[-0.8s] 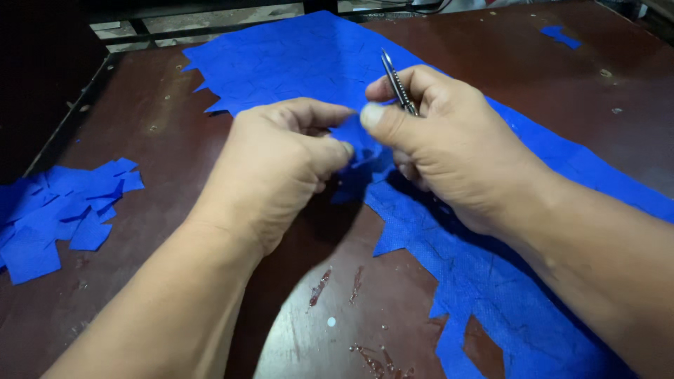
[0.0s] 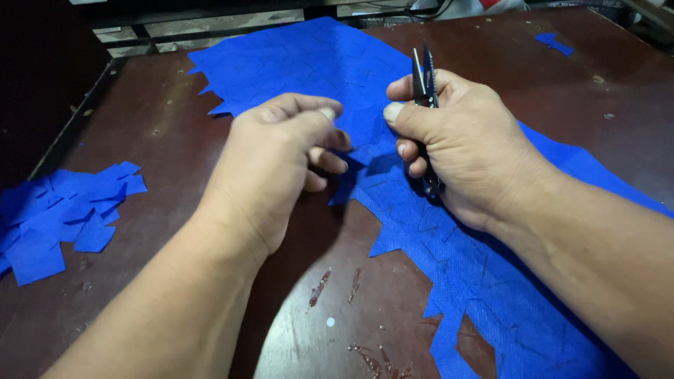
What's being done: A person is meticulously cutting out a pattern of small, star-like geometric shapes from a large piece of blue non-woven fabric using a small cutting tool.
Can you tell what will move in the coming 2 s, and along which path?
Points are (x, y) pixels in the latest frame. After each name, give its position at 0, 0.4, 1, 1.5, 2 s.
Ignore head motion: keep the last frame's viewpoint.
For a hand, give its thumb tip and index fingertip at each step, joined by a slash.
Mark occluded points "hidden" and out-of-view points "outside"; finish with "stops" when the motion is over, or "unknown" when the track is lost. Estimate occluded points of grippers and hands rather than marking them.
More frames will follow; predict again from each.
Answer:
black thread snips: (427, 103) (412, 103) (397, 113) (390, 114) (383, 120)
small blue fabric cutout: (369, 132) (359, 140) (314, 112) (300, 110) (332, 114)
left hand: (329, 120)/(340, 112) (346, 136)/(351, 120) (315, 119)/(287, 108) (315, 102)/(304, 99) (335, 100)/(321, 103)
right hand: (384, 112)/(396, 92) (375, 120)/(382, 102) (372, 101)/(364, 115) (383, 92)/(357, 106) (378, 93)/(360, 123)

